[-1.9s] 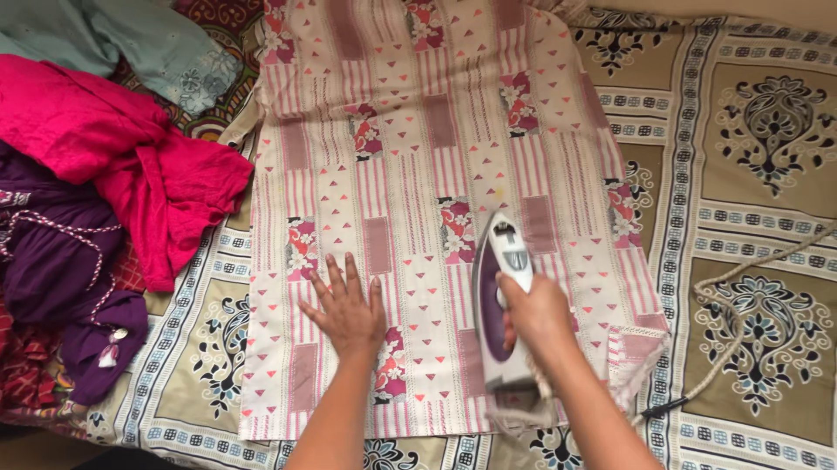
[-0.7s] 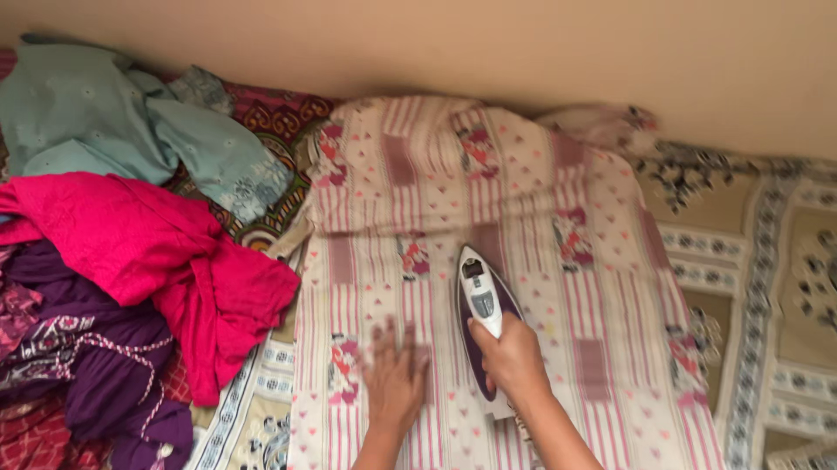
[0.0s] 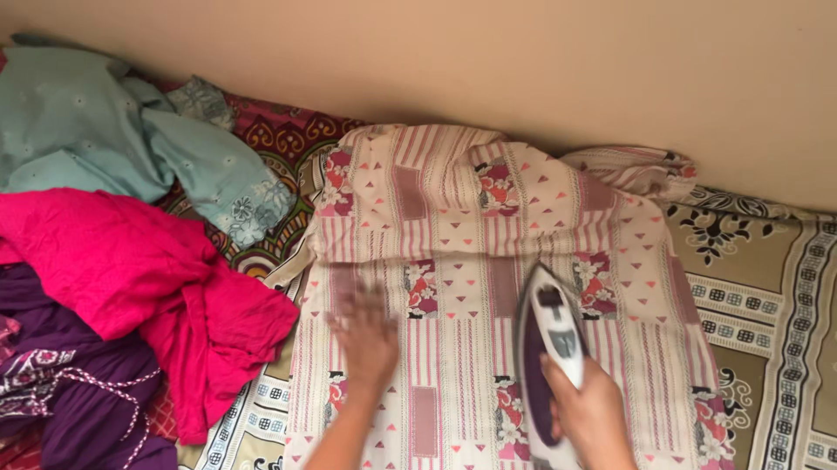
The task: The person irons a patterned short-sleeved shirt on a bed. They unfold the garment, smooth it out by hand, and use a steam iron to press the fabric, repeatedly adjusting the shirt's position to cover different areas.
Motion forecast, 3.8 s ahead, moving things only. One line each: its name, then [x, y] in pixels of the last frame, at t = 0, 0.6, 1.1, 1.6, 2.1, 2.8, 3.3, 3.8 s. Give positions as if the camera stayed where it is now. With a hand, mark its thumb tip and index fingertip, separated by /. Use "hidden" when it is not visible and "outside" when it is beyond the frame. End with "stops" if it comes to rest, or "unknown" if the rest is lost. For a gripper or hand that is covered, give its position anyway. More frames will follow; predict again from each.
purple and white steam iron: [553, 366] [628, 385] [703, 361] [823, 346] stops
pink and white patterned shirt: [490, 339] [490, 339] [490, 339] [490, 339] [490, 339] [502, 360] [496, 372] [499, 385]
left hand: [404, 316]/[387, 284] [496, 348]/[495, 307] [497, 346]/[496, 306] [492, 346]/[489, 307] [345, 375]/[313, 354] [309, 380]/[295, 378] [319, 436]/[315, 421] outside
right hand: [549, 360]/[557, 380] [640, 369]/[644, 389] [725, 359]/[734, 375] [764, 326]/[825, 317] [660, 366]/[713, 363] [691, 374]/[678, 361] [715, 434]/[718, 428] outside

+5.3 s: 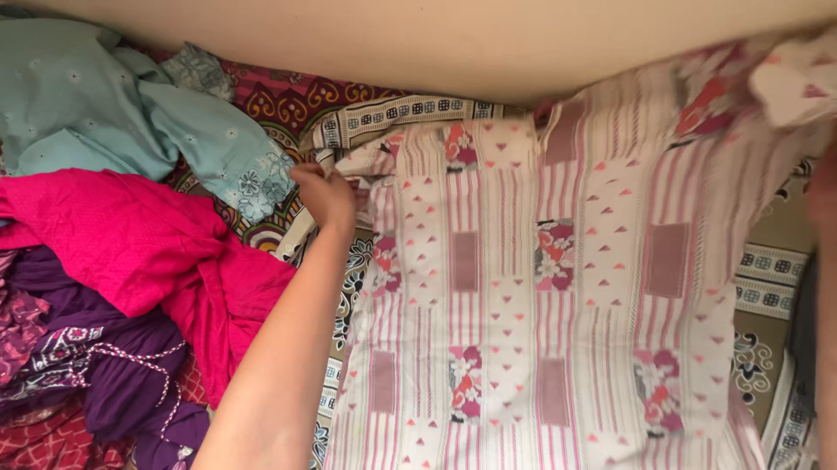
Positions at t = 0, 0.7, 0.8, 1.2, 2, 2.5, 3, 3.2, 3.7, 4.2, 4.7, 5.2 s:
pink and white patterned shirt: [536, 294] [530, 311] [521, 297] [531, 296] [537, 302] [526, 315] [531, 346] [526, 338] [524, 340] stops
left hand: [332, 171]/[313, 169] [319, 140]/[333, 139] [307, 136]/[311, 129] [350, 176]/[303, 166] [344, 184]/[341, 179] [476, 294]/[472, 269] [416, 366]/[396, 336] [366, 383]/[337, 368] [339, 379]/[321, 383] [346, 385]/[324, 399] [340, 392]/[328, 405] [340, 395]/[328, 408]
right hand: [767, 102]/[765, 85] [713, 167]/[698, 181] [727, 147]/[702, 152] [695, 190]/[704, 180] [678, 182]/[667, 184] [741, 325]/[741, 324] [708, 399]/[741, 393] [711, 401]/[732, 394] [703, 374]/[725, 389] [701, 377]/[738, 398] [709, 395]/[725, 396] [714, 395]/[729, 404]

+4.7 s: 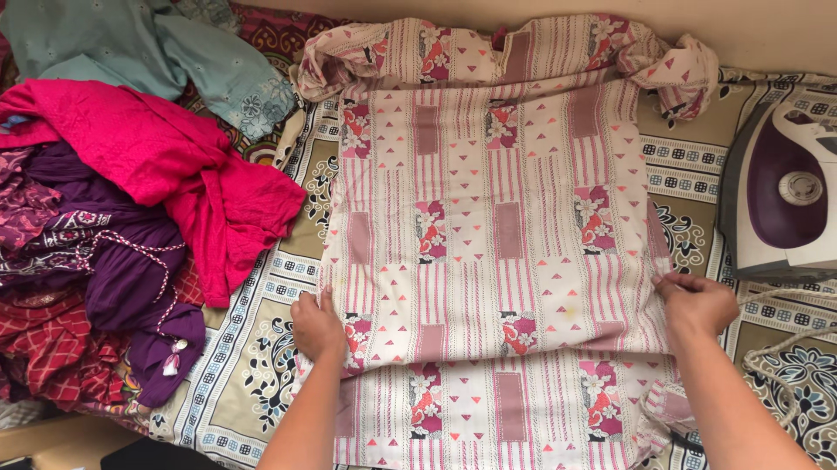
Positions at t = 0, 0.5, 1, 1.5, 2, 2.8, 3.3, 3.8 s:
right hand: [655, 280]/[669, 281] [659, 279]/[672, 286] [654, 269]/[668, 271] [651, 272]/[668, 278] [666, 303]/[673, 299] [673, 290]/[683, 285] [621, 292]/[625, 282] [613, 294]/[621, 279]

